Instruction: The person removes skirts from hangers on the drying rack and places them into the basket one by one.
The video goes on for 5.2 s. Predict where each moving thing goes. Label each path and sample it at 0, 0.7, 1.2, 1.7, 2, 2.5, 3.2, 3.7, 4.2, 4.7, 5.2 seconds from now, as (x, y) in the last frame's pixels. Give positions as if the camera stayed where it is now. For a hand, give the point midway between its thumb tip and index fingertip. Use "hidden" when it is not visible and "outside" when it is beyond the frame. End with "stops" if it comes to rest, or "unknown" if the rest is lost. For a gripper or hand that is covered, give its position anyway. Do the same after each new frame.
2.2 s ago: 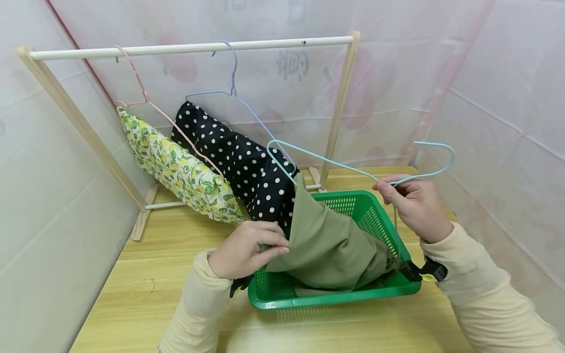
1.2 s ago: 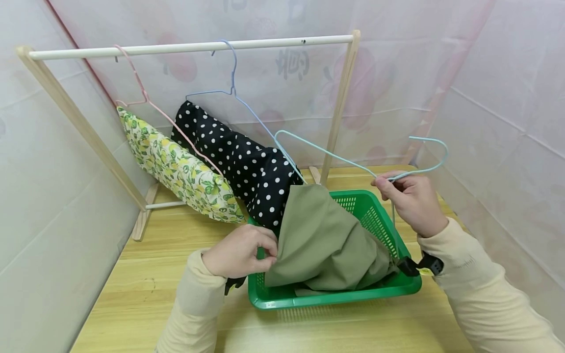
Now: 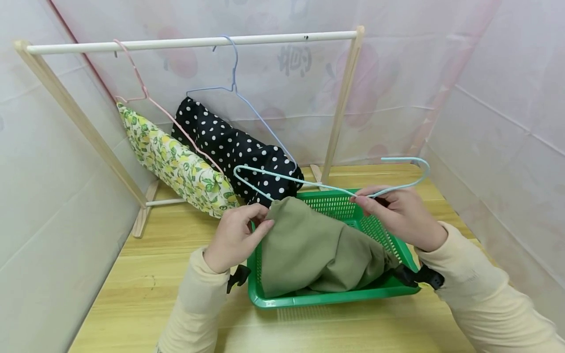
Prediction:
mint green wire hanger: (342, 197) (353, 189) (355, 188) (362, 182) (366, 180) (370, 178) (367, 179) (367, 184) (349, 195) (344, 197) (355, 190)
left hand: (275, 223) (271, 222) (263, 233) (258, 233) (255, 237) (256, 238) (254, 239) (270, 219) (287, 213) (303, 225) (303, 230)
right hand: (362, 204) (375, 193) (376, 191) (382, 185) (385, 183) (389, 183) (384, 181) (383, 188) (365, 202) (363, 203) (372, 193)

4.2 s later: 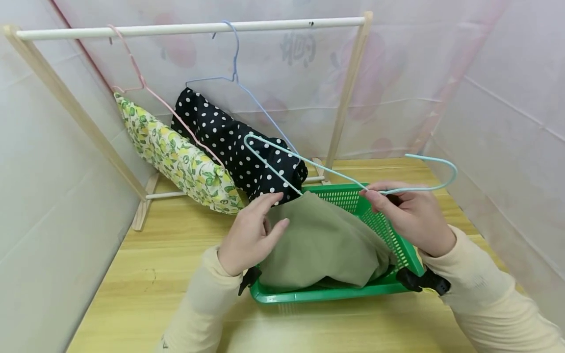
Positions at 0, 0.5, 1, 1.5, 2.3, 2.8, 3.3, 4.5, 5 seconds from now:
olive green skirt: (322, 245) (324, 250) (328, 246) (329, 244) (335, 237) (334, 238) (324, 258) stops
mint green wire hanger: (355, 190) (349, 193) (361, 185) (369, 181) (379, 172) (388, 166) (395, 161) (333, 209) (327, 211)
left hand: (290, 209) (307, 220) (306, 226) (297, 233) (282, 241) (280, 243) (281, 242) (251, 199) (262, 220)
right hand: (371, 198) (370, 198) (379, 188) (387, 183) (394, 176) (403, 169) (410, 165) (354, 213) (342, 215)

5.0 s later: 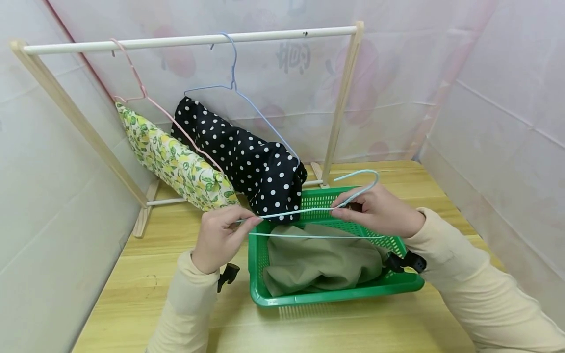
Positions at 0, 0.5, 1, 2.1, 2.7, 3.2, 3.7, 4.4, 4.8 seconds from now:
mint green wire hanger: (323, 213) (313, 194) (300, 182) (301, 178) (305, 180) (312, 174) (333, 169) (370, 121) (393, 110)
left hand: (261, 222) (235, 212) (218, 207) (224, 207) (228, 207) (237, 208) (245, 217) (261, 249) (260, 253)
right hand: (338, 217) (355, 208) (380, 202) (400, 212) (412, 206) (423, 202) (450, 197) (490, 175) (502, 170)

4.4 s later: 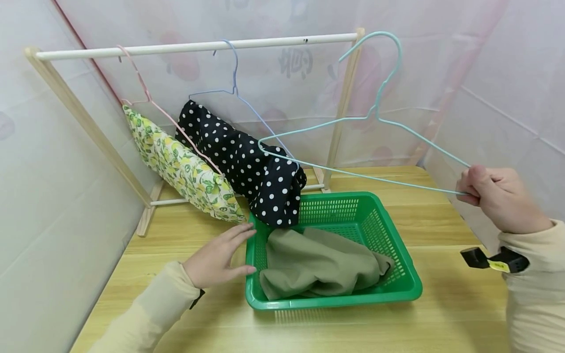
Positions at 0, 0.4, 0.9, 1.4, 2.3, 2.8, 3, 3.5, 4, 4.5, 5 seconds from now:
mint green wire hanger: (369, 127) (392, 117) (369, 113) (349, 97) (323, 91) (321, 98) (322, 100) (325, 98) (324, 98) (319, 97) (319, 98)
right hand: (488, 184) (501, 180) (461, 169) (433, 145) (399, 133) (395, 140) (394, 142) (393, 144) (401, 143) (409, 139) (393, 138)

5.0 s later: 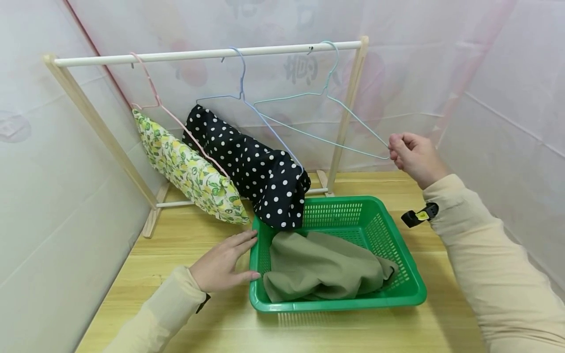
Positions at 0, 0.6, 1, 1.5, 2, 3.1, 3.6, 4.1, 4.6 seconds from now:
blue wire hanger: (243, 103) (243, 103) (243, 103) (243, 103) (243, 103) (243, 104) (245, 105) (250, 105) (257, 105)
black polka dot skirt: (249, 167) (249, 167) (249, 167) (249, 167) (249, 167) (251, 169) (255, 169) (263, 169) (271, 170)
right hand: (396, 143) (370, 144) (349, 147) (322, 153) (298, 161) (296, 161) (295, 157) (309, 155) (313, 152)

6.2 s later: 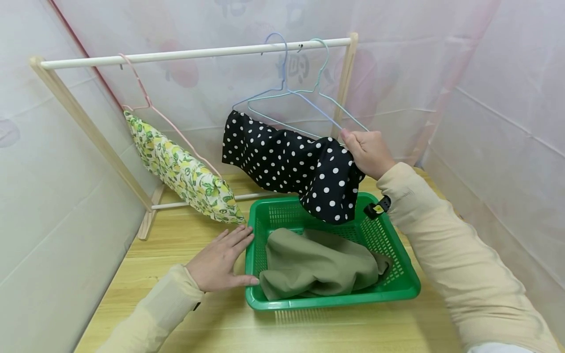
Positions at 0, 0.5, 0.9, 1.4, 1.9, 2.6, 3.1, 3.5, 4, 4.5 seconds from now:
blue wire hanger: (285, 97) (294, 89) (293, 98) (301, 100) (305, 117) (314, 120) (313, 126) (317, 127) (330, 126) (336, 128)
black polka dot skirt: (295, 165) (300, 160) (303, 170) (312, 177) (323, 195) (327, 197) (327, 203) (329, 205) (335, 204) (340, 205)
left hand: (258, 259) (257, 254) (257, 229) (255, 170) (263, 139) (259, 128) (252, 138) (251, 141) (259, 139) (264, 139)
right hand: (357, 142) (373, 141) (381, 151) (399, 160) (407, 177) (417, 184) (416, 184) (416, 185) (403, 173) (392, 165)

